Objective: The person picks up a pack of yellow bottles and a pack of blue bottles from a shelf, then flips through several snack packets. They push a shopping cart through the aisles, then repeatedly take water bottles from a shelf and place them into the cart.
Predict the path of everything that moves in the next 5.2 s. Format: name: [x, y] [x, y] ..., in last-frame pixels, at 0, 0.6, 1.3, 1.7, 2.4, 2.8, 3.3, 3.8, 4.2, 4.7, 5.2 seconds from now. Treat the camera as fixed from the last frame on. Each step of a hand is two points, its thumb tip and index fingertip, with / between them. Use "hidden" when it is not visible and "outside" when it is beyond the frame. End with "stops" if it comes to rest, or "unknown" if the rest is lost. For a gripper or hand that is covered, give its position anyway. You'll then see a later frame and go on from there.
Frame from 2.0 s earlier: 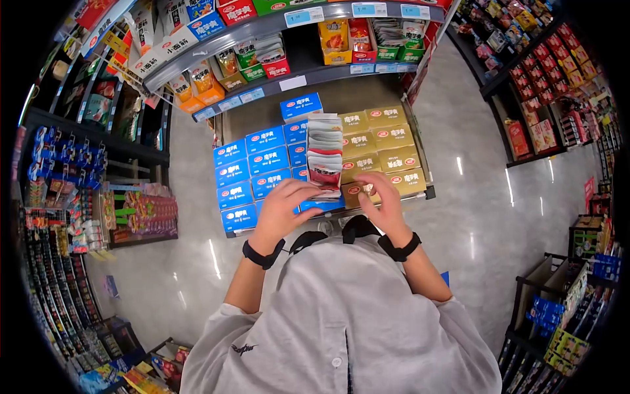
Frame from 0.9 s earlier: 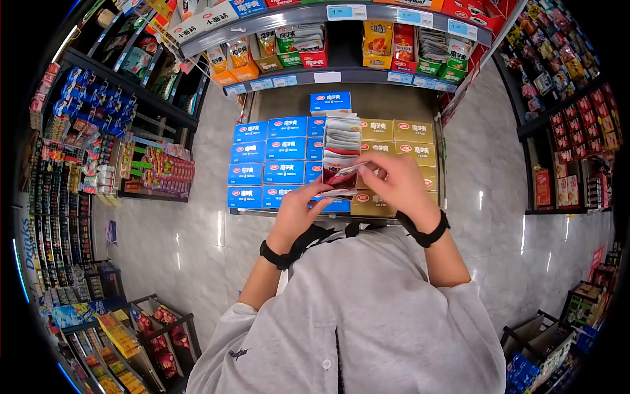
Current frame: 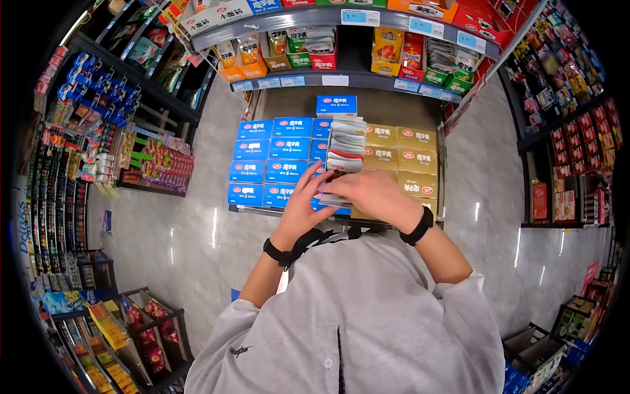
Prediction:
red and white snack packet: hidden [344, 171] [385, 172] [365, 184] hidden hidden hidden hidden hidden hidden hidden
red and white snack packet: hidden hidden hidden hidden hidden hidden [339, 162] [367, 163] [368, 172] hidden hidden
left hand: [336, 206]/[332, 170] [337, 201]/[334, 183] [333, 206]/[333, 188] [334, 204]/[332, 181] [335, 205]/[330, 173] [335, 196]/[328, 168] [335, 198]/[331, 178] [338, 199]/[333, 166] [342, 201]/[336, 159] [338, 199]/[330, 156] [345, 186]/[329, 154]
right hand: [348, 192]/[336, 186] [352, 173]/[351, 163] [399, 160]/[409, 155] [409, 170]/[400, 165] [343, 184]/[330, 167] [356, 172]/[351, 161] [353, 162]/[350, 157] [392, 133]/[393, 137] [397, 161]/[380, 150] [359, 169]/[349, 162] [351, 197]/[363, 148]

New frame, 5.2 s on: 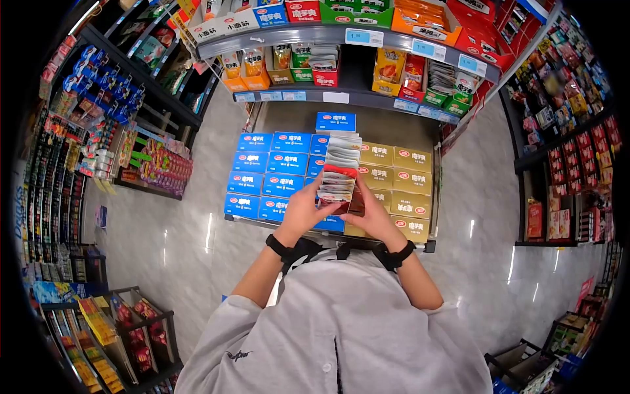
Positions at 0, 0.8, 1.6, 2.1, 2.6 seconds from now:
open box of snack packets: [340, 171] [326, 175] hidden hidden hidden
left hand: [340, 204]/[325, 172] [263, 230]/[268, 224] [145, 301]/[146, 299] [170, 324]/[174, 321] [117, 286]/[119, 286]
right hand: [344, 216]/[359, 168] [356, 216]/[360, 212] [226, 245]/[232, 245] [93, 243]/[94, 244] [115, 225]/[117, 225]

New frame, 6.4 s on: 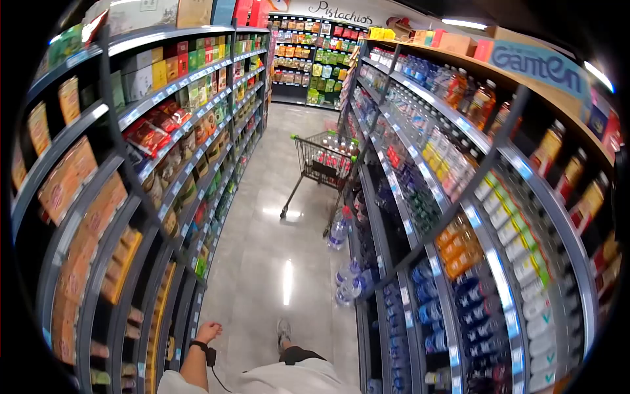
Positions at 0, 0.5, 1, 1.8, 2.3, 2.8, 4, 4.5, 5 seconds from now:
shopping cart with green corners: [324, 161] [324, 161] [324, 161] [325, 162] [322, 155] [329, 142] [328, 134] stops

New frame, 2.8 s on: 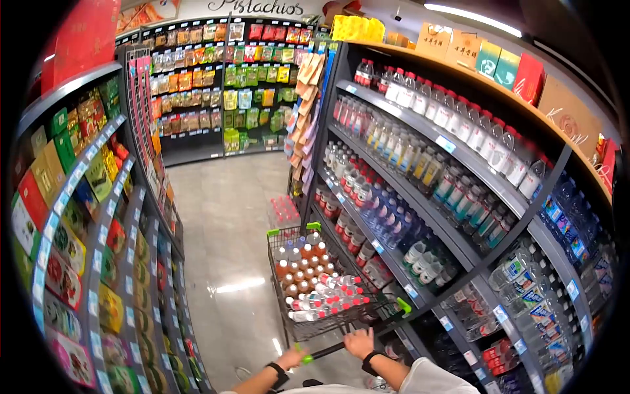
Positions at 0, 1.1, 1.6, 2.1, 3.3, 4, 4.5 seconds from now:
shopping cart with green corners: [320, 288] [306, 262] stops
red-capped water bottle: hidden hidden hidden hidden [294, 207] [320, 105] [346, 79]
left hand: [304, 354]/[300, 349] [193, 246]/[192, 249] [215, 199]/[214, 203] [262, 188]/[263, 193] [287, 206]/[293, 212] [313, 109]/[321, 101] [330, 89]/[334, 80]
right hand: [350, 334]/[354, 331] [342, 285]/[342, 282] [229, 98]/[245, 97] [253, 97]/[268, 97] [298, 203]/[300, 207] [316, 105]/[328, 104] [341, 80]/[351, 78]

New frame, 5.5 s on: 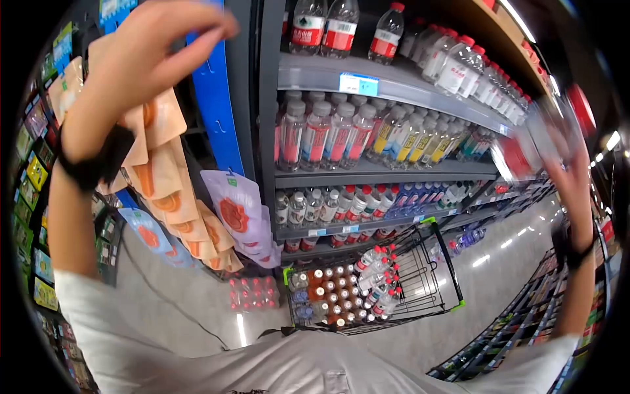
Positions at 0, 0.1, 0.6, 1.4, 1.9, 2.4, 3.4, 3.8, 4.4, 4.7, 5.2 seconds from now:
red-capped water bottle: [539, 138] [470, 42] [304, 12] hidden hidden hidden [278, 19] [278, 19] [278, 19] hidden hidden
red-capped water bottle: hidden hidden hidden hidden [374, 255] [376, 254] [389, 139] [331, 20] [314, 13] hidden hidden
left hand: [206, 31]/[225, 21] [280, 3]/outside [283, 72]/[296, 35] [308, 184]/[324, 164] [373, 283]/[372, 280] [366, 267]/[359, 255] [321, 171]/[327, 132] [300, 108]/[312, 63] [306, 108]/[318, 71] [273, 234]/[280, 224] [256, 199]/[247, 187]
right hand: [544, 153]/[552, 108] [484, 58]/[482, 23] [291, 14]/outside [408, 167]/[407, 159] [389, 275]/[390, 273] [375, 250]/[379, 248] [390, 136]/[403, 114] [318, 16]/[354, 6] [300, 22]/[341, 6] [335, 108]/[339, 92] [225, 336]/[228, 329]

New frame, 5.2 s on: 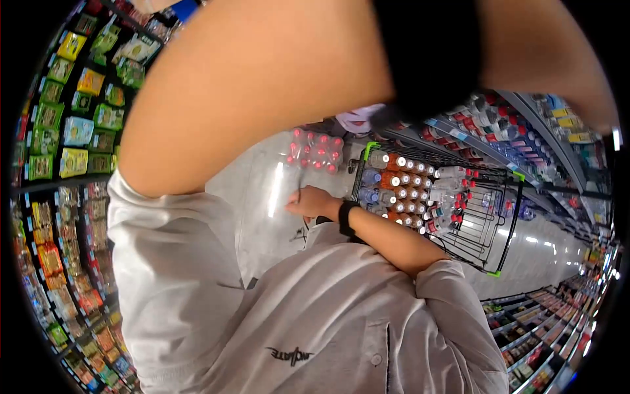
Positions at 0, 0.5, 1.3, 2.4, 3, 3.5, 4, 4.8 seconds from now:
red-capped water bottle: hidden hidden hidden hidden hidden hidden [446, 223] [479, 208]
left hand: [542, 84]/[528, 52] [309, 113]/[315, 91] [167, 133]/[180, 135] [62, 155]/[72, 144] [148, 171]/[155, 165] [272, 127]/[270, 131] [441, 207]/[437, 205] [472, 224]/[471, 203]
right hand: [286, 211]/[290, 200] [353, 58]/[339, 81] [307, 194]/[299, 184] [255, 191]/[252, 178] [466, 231]/[464, 231] [465, 254]/[461, 254] [450, 215]/[454, 215] [488, 215]/[486, 201]

